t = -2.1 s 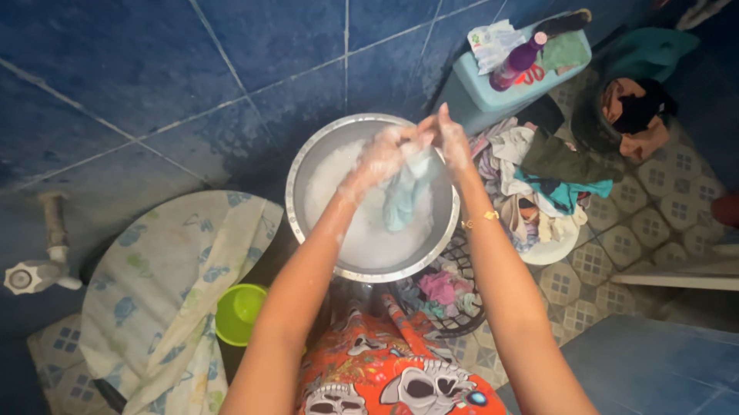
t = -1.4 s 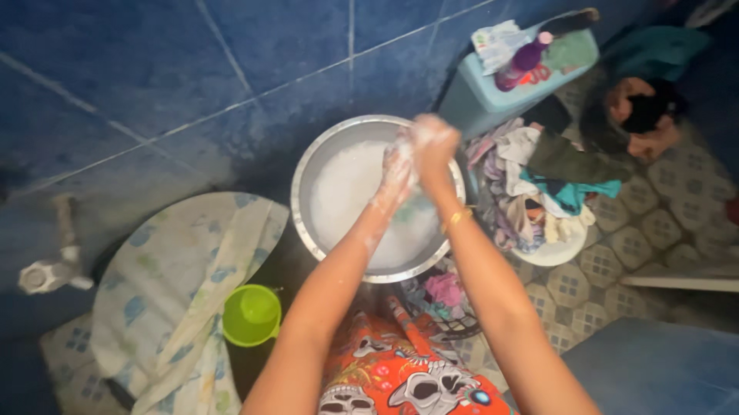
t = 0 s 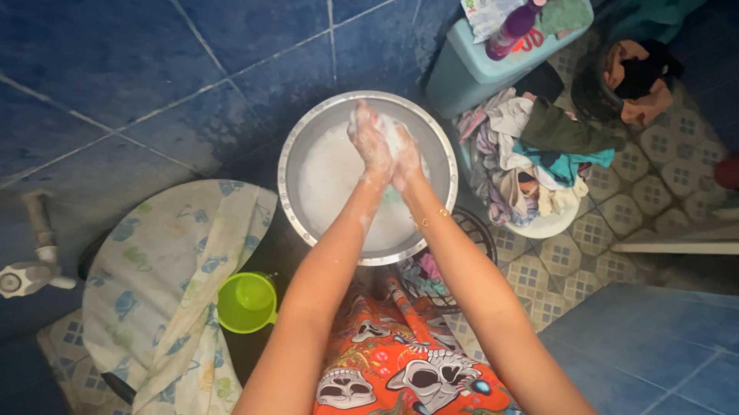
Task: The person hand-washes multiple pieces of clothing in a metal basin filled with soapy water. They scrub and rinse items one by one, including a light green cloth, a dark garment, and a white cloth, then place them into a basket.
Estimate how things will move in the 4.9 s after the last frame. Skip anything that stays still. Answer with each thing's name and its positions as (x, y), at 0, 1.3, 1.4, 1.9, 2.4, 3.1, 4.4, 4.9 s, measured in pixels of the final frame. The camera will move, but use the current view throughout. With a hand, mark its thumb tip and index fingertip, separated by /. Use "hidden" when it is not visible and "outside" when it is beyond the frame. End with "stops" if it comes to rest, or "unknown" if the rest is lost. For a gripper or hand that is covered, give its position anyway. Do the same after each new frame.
light green cloth: (393, 156) (403, 134) (421, 120) (410, 127) (399, 133) (422, 120) (432, 153) (409, 137)
left hand: (358, 105)/(367, 109) (381, 172)/(383, 161) (377, 151)/(385, 145) (377, 124)/(389, 128) (351, 137)/(360, 151) (409, 108)/(403, 92) (392, 109)/(409, 113) (379, 111)/(390, 114)
right hand: (396, 126)/(387, 120) (424, 107)/(412, 108) (436, 87)/(420, 87) (380, 122)/(386, 122) (434, 85)/(435, 103) (431, 73)/(424, 81) (393, 110)/(393, 116) (437, 125)/(433, 118)

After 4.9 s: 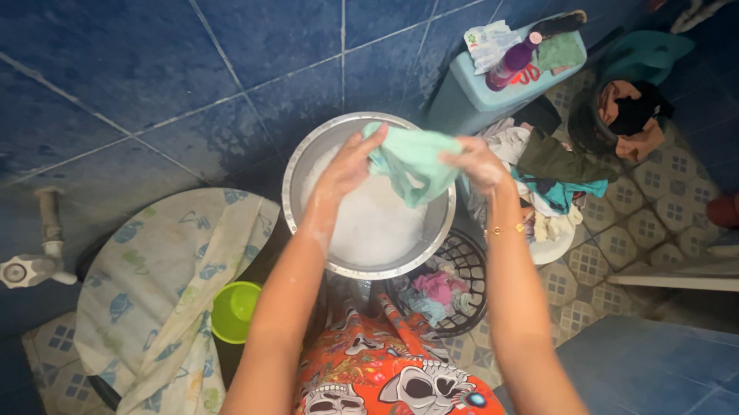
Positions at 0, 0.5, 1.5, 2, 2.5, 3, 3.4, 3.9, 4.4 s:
light green cloth: (413, 159) hidden hidden (414, 157) (418, 171) (412, 141) (425, 179) (409, 163) (396, 161)
left hand: (387, 132)/(396, 136) (397, 130)/(414, 132) (397, 126)/(408, 127) (425, 145)/(416, 125) (400, 143)/(410, 144) (410, 115)/(420, 110) (389, 141)/(406, 144) (414, 124)/(422, 137) (378, 133)/(369, 131)
right hand: (441, 149)/(438, 143) (419, 125)/(413, 129) (412, 119)/(415, 126) (425, 117)/(415, 129) (384, 142)/(393, 147) (433, 147)/(415, 141) (384, 147)/(389, 136) (423, 131)/(422, 139) (410, 143)/(400, 140)

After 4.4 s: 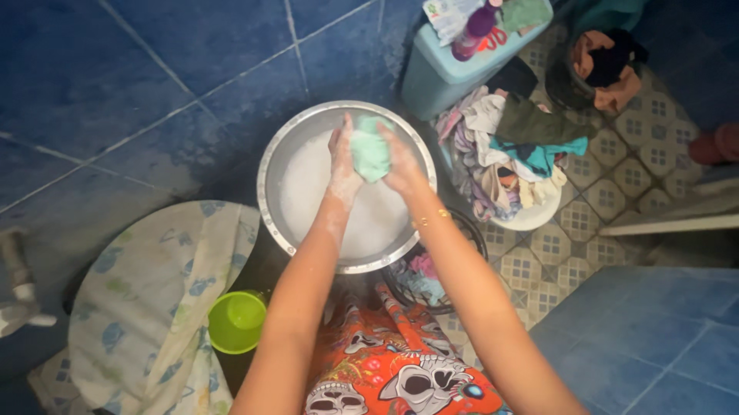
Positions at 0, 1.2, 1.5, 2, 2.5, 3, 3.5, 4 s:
light green cloth: (369, 150) (398, 180) (390, 181) stops
bundle of olive, teal and white clothes: (532, 130) (532, 130) (532, 130) (532, 130) (532, 130) (532, 130) (425, 125) (427, 64)
left hand: (351, 122)/(342, 121) (385, 110)/(397, 124) (359, 116)/(364, 116) (349, 181)/(346, 187) (368, 158)/(367, 159) (388, 160)/(381, 148) (377, 175)/(377, 168) (365, 133)/(370, 139)
right hand: (385, 129)/(375, 126) (408, 152)/(405, 157) (417, 187)/(419, 174) (362, 195)/(364, 188) (379, 167)/(378, 167) (405, 169)/(413, 134) (431, 147)/(423, 130) (455, 63)/(450, 42)

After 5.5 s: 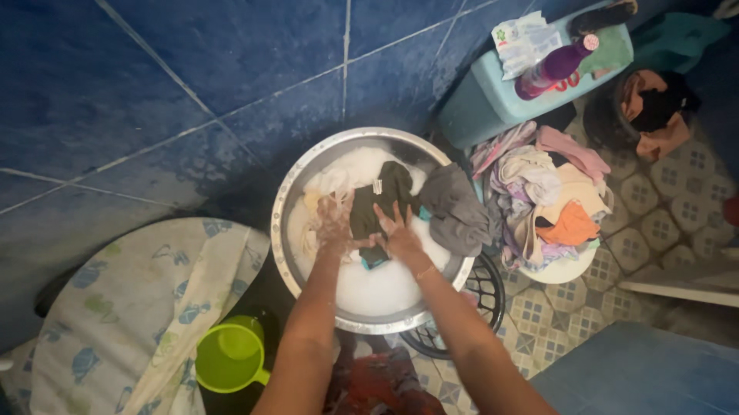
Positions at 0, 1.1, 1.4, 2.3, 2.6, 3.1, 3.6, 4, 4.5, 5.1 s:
lime green plastic dipper: (230, 356) (230, 356) (230, 356) (230, 356) (230, 356) (230, 356) (180, 353) (212, 362) (143, 318) (342, 178)
bundle of olive, teal and white clothes: (375, 207) (354, 195) (356, 194) (299, 225) stops
gray garment with maroon patch: (455, 209) (403, 248) (411, 253) (382, 246) (350, 244) stops
left hand: (371, 245)/(349, 194) (357, 227)/(352, 198) (357, 246)/(358, 218) (375, 218)/(381, 208) (349, 234)/(353, 224) (221, 304)/(221, 300) (169, 380)/(175, 371) (170, 370)/(166, 356) (222, 250)/(219, 243) (339, 175)/(336, 173)
right hand: (372, 234)/(374, 202) (396, 260)/(389, 246) (388, 260)/(381, 248) (376, 218)/(377, 207) (363, 223)/(356, 219) (240, 294)/(238, 289) (222, 369)/(219, 355) (241, 374)/(238, 369) (243, 327)/(243, 316) (383, 223)/(392, 210)

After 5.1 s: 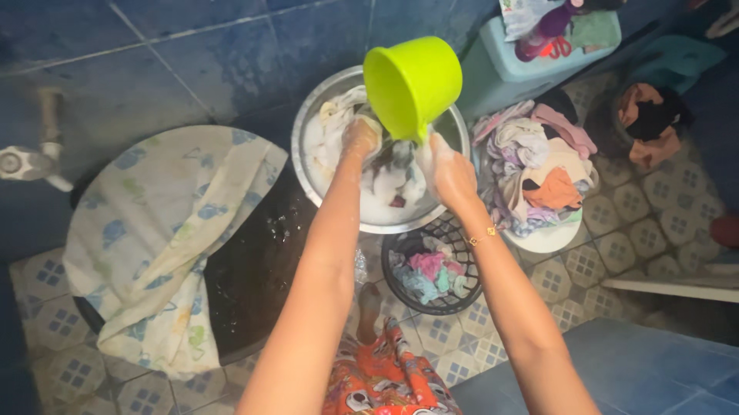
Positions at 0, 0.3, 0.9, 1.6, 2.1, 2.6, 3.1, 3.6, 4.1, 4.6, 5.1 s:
lime green plastic dipper: (411, 85) (410, 64) (233, 221) (275, 239) stops
gray garment with maroon patch: (393, 164) (393, 164) (393, 164) (388, 166) (400, 162) (425, 109) (431, 89) (415, 132) (414, 135) (416, 133) (422, 136)
left hand: (373, 128)/(369, 127) (386, 115)/(380, 109) (284, 97)/(288, 94) (359, 195)/(367, 162) (379, 183)/(383, 160) (420, 114)/(426, 105) (414, 53)/(432, 59) (397, 123)/(406, 130) (426, 128)/(417, 120) (409, 121)/(418, 116) (443, 116)/(447, 113)
right hand: (422, 154)/(431, 146) (432, 154)/(433, 143) (306, 247)/(301, 248) (385, 201)/(384, 191) (384, 177)/(377, 173) (434, 102)/(427, 103) (423, 144)/(424, 131) (404, 128)/(411, 125) (431, 135)/(424, 122) (416, 100)/(418, 101) (451, 101)/(427, 105)

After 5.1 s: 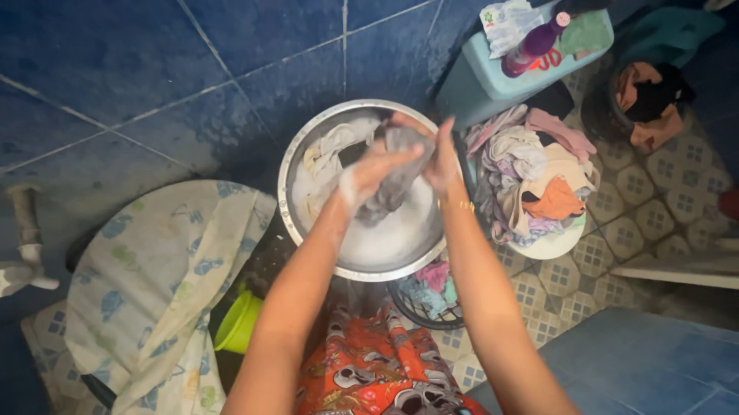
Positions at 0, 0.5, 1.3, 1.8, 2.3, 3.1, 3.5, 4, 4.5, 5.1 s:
gray garment with maroon patch: (395, 171) (390, 178) (394, 178) (412, 140) (393, 154) (379, 163) (373, 161) (393, 151) (388, 180) (391, 188)
left hand: (414, 149)/(419, 142) (378, 144)/(392, 145) (411, 131)/(420, 137) (378, 150)/(379, 134) (402, 135)/(406, 128) (352, 122)/(357, 126) (350, 130)/(355, 123) (398, 141)/(409, 149) (413, 135)/(404, 130) (393, 153)/(401, 149)
right hand: (425, 127)/(402, 133) (378, 153)/(380, 151) (414, 150)/(405, 132) (427, 133)/(424, 105) (389, 129)/(400, 123) (416, 192)/(411, 195) (407, 164)/(405, 159) (388, 147)/(394, 145) (433, 143)/(418, 142) (386, 149)/(399, 142)

